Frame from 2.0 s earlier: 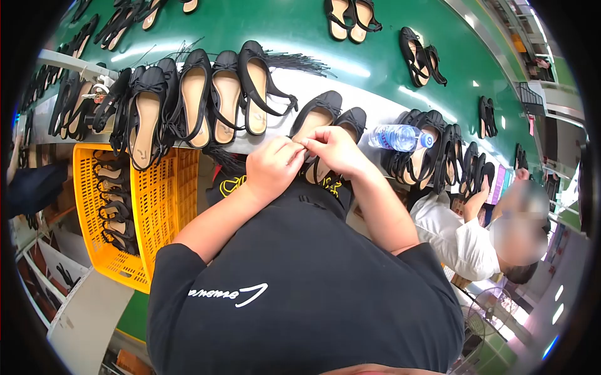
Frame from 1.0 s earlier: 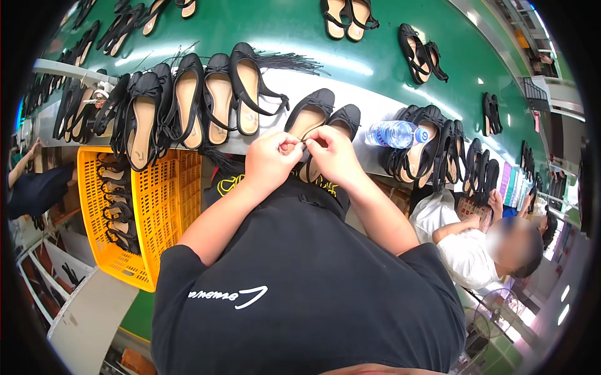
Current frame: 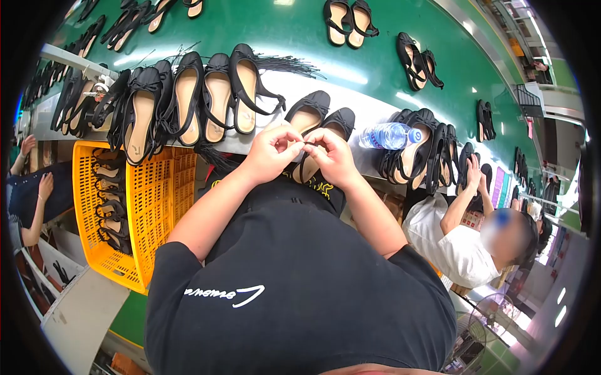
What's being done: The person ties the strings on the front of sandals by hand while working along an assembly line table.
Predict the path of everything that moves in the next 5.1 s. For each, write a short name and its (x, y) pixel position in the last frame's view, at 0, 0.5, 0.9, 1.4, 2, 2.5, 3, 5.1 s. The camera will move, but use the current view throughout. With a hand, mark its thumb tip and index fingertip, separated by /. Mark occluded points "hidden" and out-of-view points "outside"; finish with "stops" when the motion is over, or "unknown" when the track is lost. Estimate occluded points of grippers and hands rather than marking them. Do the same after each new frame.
black slingback sandal with bow: (336, 21) (336, 21) (336, 21) (336, 21) (336, 21) (336, 21) (336, 21) (356, 29)
black slingback sandal with bow: (360, 23) (360, 23) (360, 23) (360, 23) (360, 23) (360, 23) (360, 23) (376, 31)
right hand: (304, 148)/(305, 144) (310, 142)/(310, 133) (311, 142)/(310, 137) (314, 139)/(309, 140) (314, 139)/(314, 134) (313, 143)/(313, 138) (314, 144)/(316, 141) (355, 21)/(368, 24)

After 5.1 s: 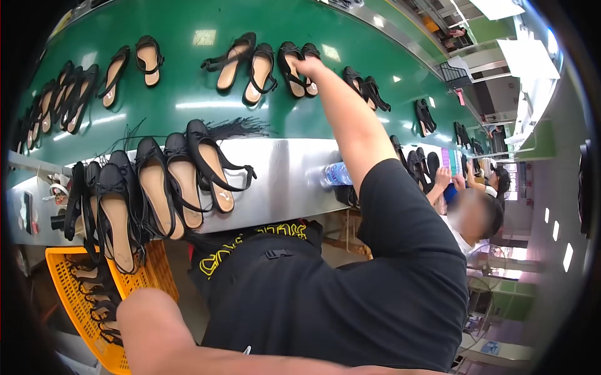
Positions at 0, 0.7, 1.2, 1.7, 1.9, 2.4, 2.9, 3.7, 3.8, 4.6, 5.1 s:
black slingback sandal with bow: (291, 70) (283, 156) stops
black slingback sandal with bow: (312, 69) (311, 156) (312, 167) stops
thin black string: hidden hidden hidden hidden hidden (244, 238) (369, 274) (428, 351) (436, 361) hidden hidden
right hand: (291, 65)/(302, 63) (296, 178)/(303, 159) unknown

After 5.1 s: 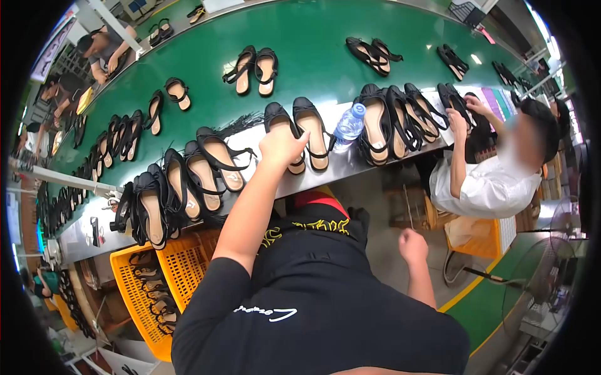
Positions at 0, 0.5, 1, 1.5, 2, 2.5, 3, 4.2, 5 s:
black slingback sandal with bow: (284, 136) (285, 153) (285, 152) (287, 150) (284, 151) stops
black slingback sandal with bow: (311, 133) (309, 172) (303, 176) stops
thin black string: hidden (319, 164) (299, 163) (302, 163) (297, 163) (301, 164) (300, 163) (301, 165) (304, 152)
left hand: (308, 134)/(290, 139) (296, 167)/(290, 161) (292, 168)/(290, 158) (298, 165)/(300, 157) (297, 164)/(299, 148) (296, 167)/(296, 162) stops
right hand: (405, 237)/(404, 237) (326, 169)/(326, 167) (302, 168)/(304, 166) (305, 170)/(307, 167) (302, 168)/(303, 164) (301, 166)/(304, 167) (302, 166)/(304, 166) (302, 166)/(304, 163) (312, 147)/(314, 146)

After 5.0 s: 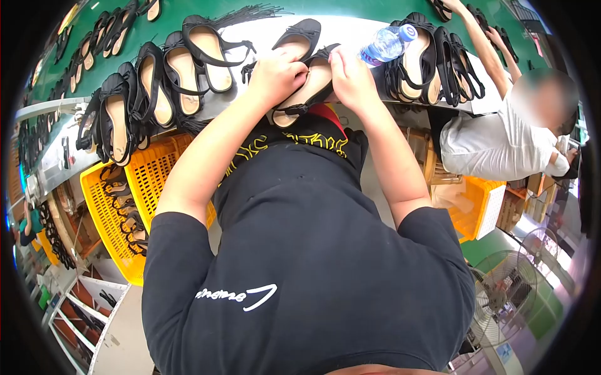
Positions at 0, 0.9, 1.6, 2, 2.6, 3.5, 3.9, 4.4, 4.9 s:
black slingback sandal with bow: (288, 56) (293, 51) stops
thin black string: (319, 58) (308, 72) (309, 74) (311, 77) (310, 74) (303, 69) stops
left hand: (303, 75)/(303, 70) (301, 74)/(302, 71) (300, 75)/(300, 72) (300, 76)/(300, 73) (302, 74)/(309, 64) (297, 64)/(300, 52) (294, 65)/(292, 57) (291, 64)/(291, 61) (296, 66)/(296, 62)
right hand: (333, 55)/(334, 55) (315, 78)/(316, 77) (319, 82)/(320, 80) (317, 82)/(316, 80) (308, 82)/(311, 83) (306, 79)/(308, 78) (304, 76)/(308, 76) (303, 76)/(305, 71) (309, 75)/(311, 73)

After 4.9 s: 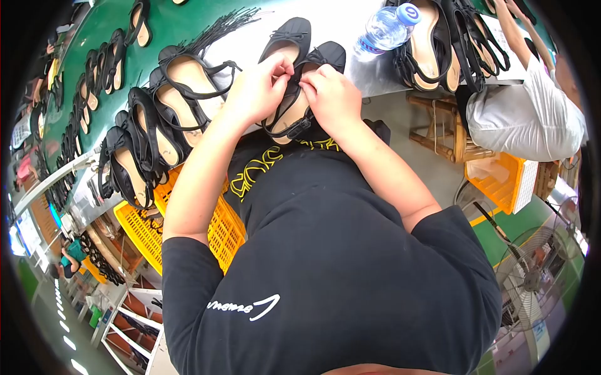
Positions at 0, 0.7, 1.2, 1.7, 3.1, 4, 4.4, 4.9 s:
black slingback sandal with bow: (283, 56) (282, 59) (280, 62) (258, 73) (277, 69) (284, 71) stops
black slingback sandal with bow: (304, 93) (308, 94) (306, 95) (306, 95) (303, 105) stops
thin black string: (295, 81) (300, 83) (308, 89) (296, 94) (292, 64) stops
left hand: (287, 78)/(287, 72) (288, 89)/(290, 83) (282, 82)/(274, 80) (222, 138)/(220, 136) (282, 66)/(281, 61) stops
right hand: (304, 84)/(306, 80) (303, 86)/(303, 82) (327, 95)/(329, 84) (414, 118)/(412, 135) (296, 68)/(298, 57) stops

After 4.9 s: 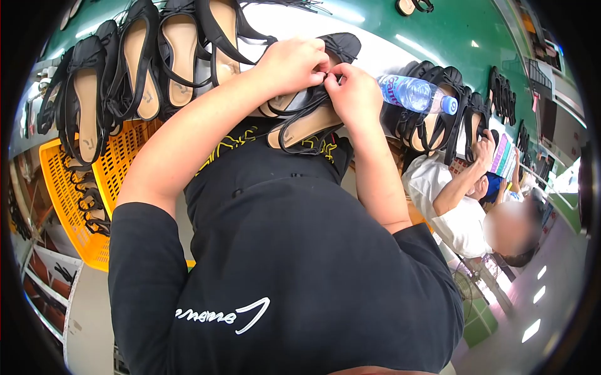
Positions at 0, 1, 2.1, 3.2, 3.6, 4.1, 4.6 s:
black slingback sandal with bow: (312, 73) (309, 74) (312, 72) (312, 71) (313, 71) (309, 76) (307, 87)
thin black string: (328, 74) (323, 75) (329, 73) (348, 72) (350, 181) (337, 106) (328, 156)
left hand: (320, 74)/(318, 69) (314, 76)/(315, 69) (322, 73)/(320, 68) (326, 73)/(326, 67) (323, 76)/(326, 73) (323, 76)/(330, 71) (326, 84)/(326, 85)
right hand: (329, 76)/(333, 71) (330, 79)/(329, 72) (329, 75)/(333, 69) (355, 88)/(355, 69) (317, 287)/(317, 292) (376, 300)/(411, 303) (420, 327)/(433, 334)

